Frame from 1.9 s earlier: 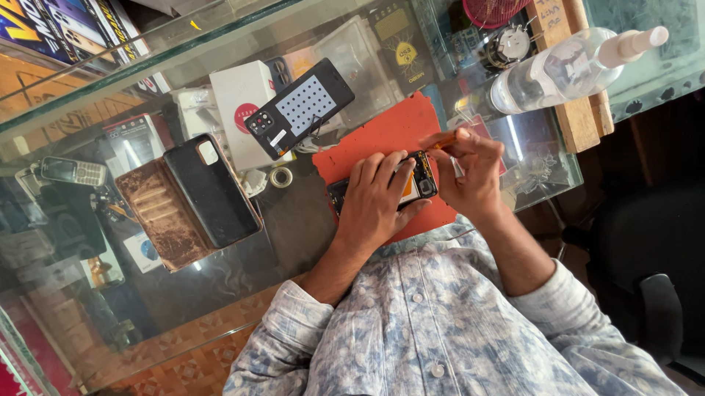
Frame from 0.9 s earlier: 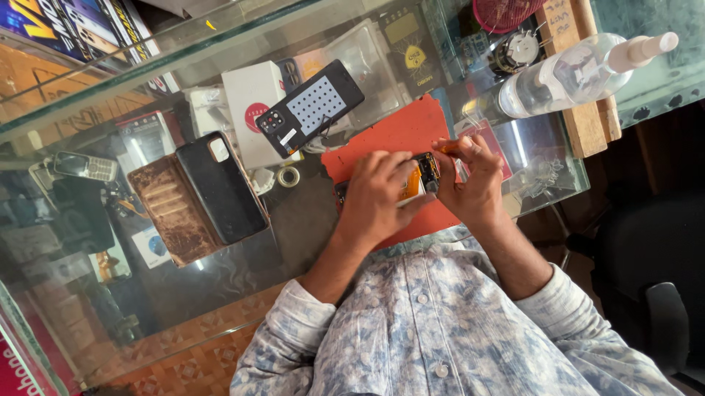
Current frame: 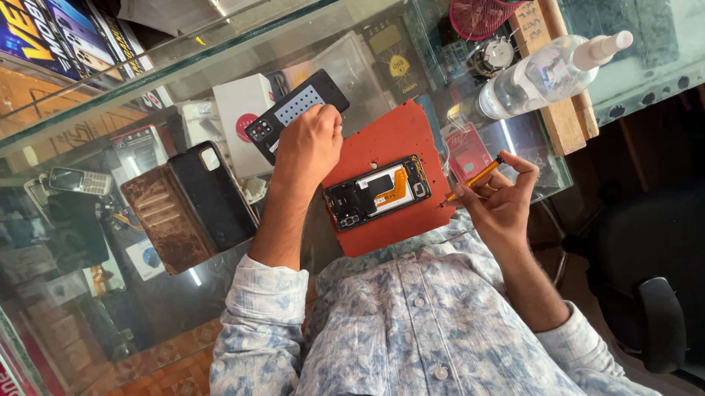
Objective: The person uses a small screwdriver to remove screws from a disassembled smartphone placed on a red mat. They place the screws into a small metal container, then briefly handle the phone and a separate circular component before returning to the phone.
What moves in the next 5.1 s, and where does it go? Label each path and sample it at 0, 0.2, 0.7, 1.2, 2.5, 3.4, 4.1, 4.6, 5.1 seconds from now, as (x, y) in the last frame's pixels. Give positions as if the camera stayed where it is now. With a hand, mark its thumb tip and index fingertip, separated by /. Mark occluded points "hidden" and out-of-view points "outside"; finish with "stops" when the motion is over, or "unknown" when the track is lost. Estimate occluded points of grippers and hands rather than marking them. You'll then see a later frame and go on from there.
orange precision screwdriver: (474, 180) (477, 175) (479, 176) (450, 188) (401, 274) (349, 229) (351, 232) (345, 232) (337, 232)
left hand: (338, 124)/(334, 124) (345, 122)/(339, 119) (342, 113)/(339, 114) (300, 173)/(284, 167) (376, 269)/(346, 265) (340, 245)/(319, 234) (346, 243)/(323, 231) (354, 228)/(315, 200) (356, 226)/(314, 202)
right hand: (460, 187)/(499, 158) (465, 181)/(505, 151) (468, 181)/(511, 152) (441, 196)/(471, 161) (389, 281)/(407, 267) (357, 231)/(352, 223) (351, 237)/(350, 233) (357, 247)/(340, 237) (347, 253)/(335, 243)

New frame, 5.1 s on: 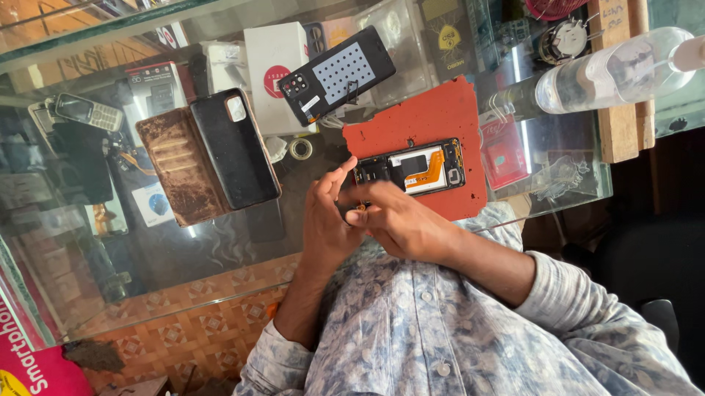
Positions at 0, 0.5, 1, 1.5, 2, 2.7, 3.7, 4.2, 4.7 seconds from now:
orange precision screwdriver: (361, 207) (413, 177) (461, 150) (605, 119) (622, 127) (515, 93) (514, 104) (529, 75) (513, 65)
clear plastic spray bottle: (617, 73) (617, 73) (617, 73) (623, 81) (646, 79) (646, 69) stops
round metal speaker magnet: (566, 41) (566, 41) (566, 41) (566, 41) (566, 41) (566, 41) (566, 41) (566, 41) (534, 45)
left hand: (378, 203)/(339, 172) (380, 208)/(334, 175) (383, 222)/(344, 165) (388, 203)/(361, 157) stops
right hand: (366, 230)/(360, 218) (353, 220)/(367, 207) (452, 162)/(453, 148) (567, 96)/(632, 81) (578, 101)/(653, 99) (503, 83)/(579, 58) (511, 101)/(531, 65) (521, 73)/(570, 40) (501, 64)/(533, 40)

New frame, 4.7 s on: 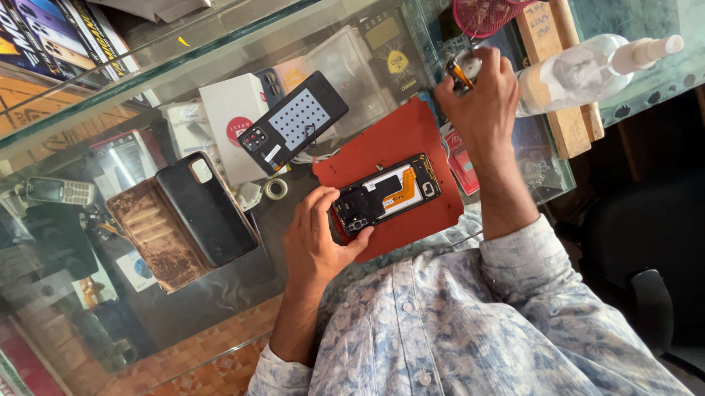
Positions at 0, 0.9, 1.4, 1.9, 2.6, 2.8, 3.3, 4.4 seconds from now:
orange precision screwdriver: (462, 77) (441, 180) (447, 197) (447, 198) (449, 197) (451, 198) (452, 212) (458, 261)
round metal speaker magnet: (471, 66) (399, 226) (386, 265) (389, 272) (393, 276) (396, 273) (399, 284) (378, 292)
left hand: (368, 226)/(335, 191) (404, 226)/(380, 189) (392, 237)/(372, 195) (393, 240)/(373, 199) (389, 244)/(381, 210) (392, 243)/(383, 217) (390, 238)/(389, 229) (362, 252)/(375, 225)
right hand: (451, 78)/(476, 52) (446, 190)/(402, 187) (447, 208)/(400, 211) (447, 209)/(401, 211) (449, 207)/(402, 209) (450, 212)/(406, 208) (446, 229)/(405, 211) (411, 258)/(436, 215)

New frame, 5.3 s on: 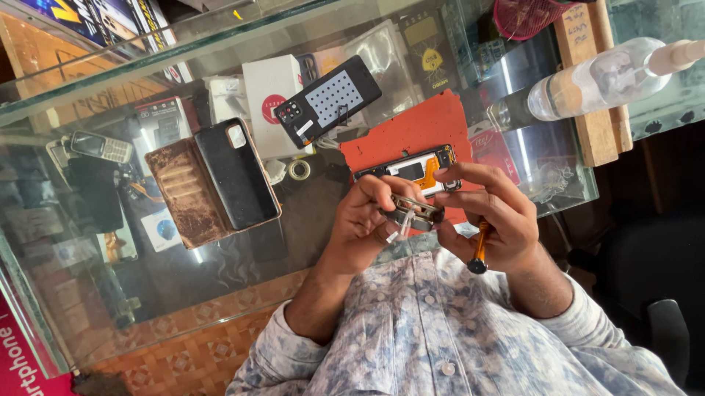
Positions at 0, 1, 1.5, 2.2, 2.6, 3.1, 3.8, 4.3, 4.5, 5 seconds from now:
orange precision screwdriver: (480, 242) (521, 214) (510, 225) (502, 239) (517, 245) (490, 243) (499, 72) (486, 93) (489, 107) (502, 114)
opened black smartphone: (408, 177) (408, 177) (408, 177) (408, 177) (408, 177) (408, 177) (408, 177) (414, 182) (418, 179) (399, 163)
round metal speaker magnet: (413, 212) (431, 201) (429, 207) (427, 209) (428, 208) (435, 185) (536, 52) stops
left hand: (399, 227)/(387, 208) (416, 221)/(414, 214) (421, 228)/(414, 216) (427, 225)/(420, 197) (424, 228)/(399, 189) (434, 219)/(433, 209) (383, 223)/(364, 174) (379, 222)/(368, 184) (382, 214)/(371, 184) (370, 180)/(369, 167)
right hand: (439, 216)/(444, 190) (475, 191)/(477, 190) (468, 212)/(471, 205) (450, 216)/(455, 203) (480, 220)/(479, 205) (451, 207)/(448, 194) (509, 69)/(530, 55) (490, 114)/(494, 87) (496, 122)/(496, 102) (440, 166)/(422, 143)

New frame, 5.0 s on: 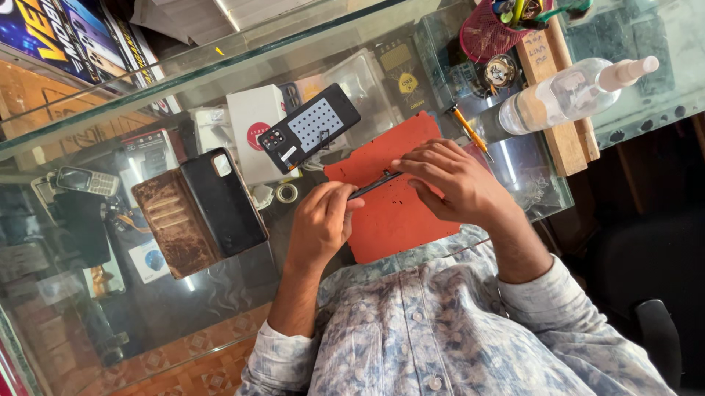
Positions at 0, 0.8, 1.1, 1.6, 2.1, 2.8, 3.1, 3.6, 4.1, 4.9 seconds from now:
opened black smartphone: (377, 184) (383, 168) (374, 183) (364, 198) (370, 201) (374, 204) (381, 191) (393, 179) stops
left hand: (353, 201)/(351, 188) (342, 182)/(332, 148) (363, 184)/(355, 159) (372, 178)/(364, 172) (378, 185)/(372, 173) (331, 188)/(359, 170) (313, 194)/(354, 164) (385, 227)/(366, 191) (362, 188)/(349, 174) (329, 147)/(324, 146)
right hand: (417, 183)/(398, 164) (416, 171)/(415, 149) (404, 199)/(407, 167) (398, 217)/(402, 185) (403, 221)/(412, 186) (405, 222)/(417, 184) (416, 204)/(421, 173) (409, 203)/(405, 198) (472, 137)/(471, 126) (388, 217)/(374, 171)

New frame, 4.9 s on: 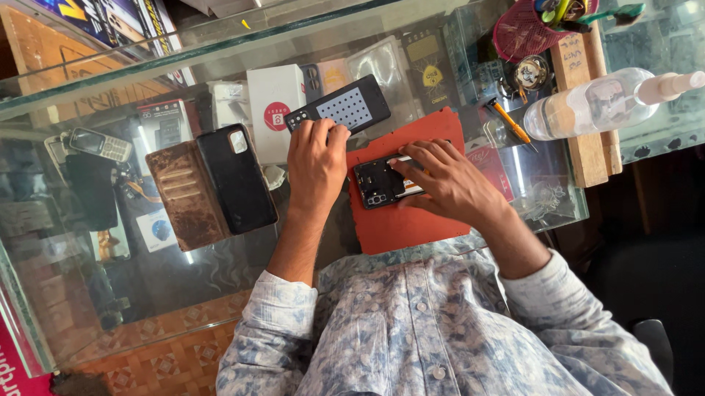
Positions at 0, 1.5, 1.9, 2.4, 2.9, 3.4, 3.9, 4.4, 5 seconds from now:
opened black smartphone: (405, 177) (436, 197) (436, 191) (437, 192) (438, 193) (436, 200) (438, 201) (440, 198) (447, 199)
small black SIM tray: hidden (407, 179) (405, 182) (405, 182) (404, 185) (402, 191) (401, 197) (396, 195) (404, 194)
left hand: (346, 134)/(342, 132) (397, 193)/(399, 176) (396, 192)/(395, 179) (397, 195)/(391, 176) (391, 194)/(390, 181) (408, 208)/(395, 173) (398, 209)/(394, 193) (394, 201)/(386, 196) (396, 203)/(395, 197)
right hand: (399, 210)/(390, 162) (446, 181)/(425, 170) (446, 177)/(429, 168) (449, 180)/(431, 167) (449, 185)/(429, 169) (442, 204)/(432, 187) (441, 198)/(427, 183) (437, 201)/(439, 188) (441, 200)/(443, 187)

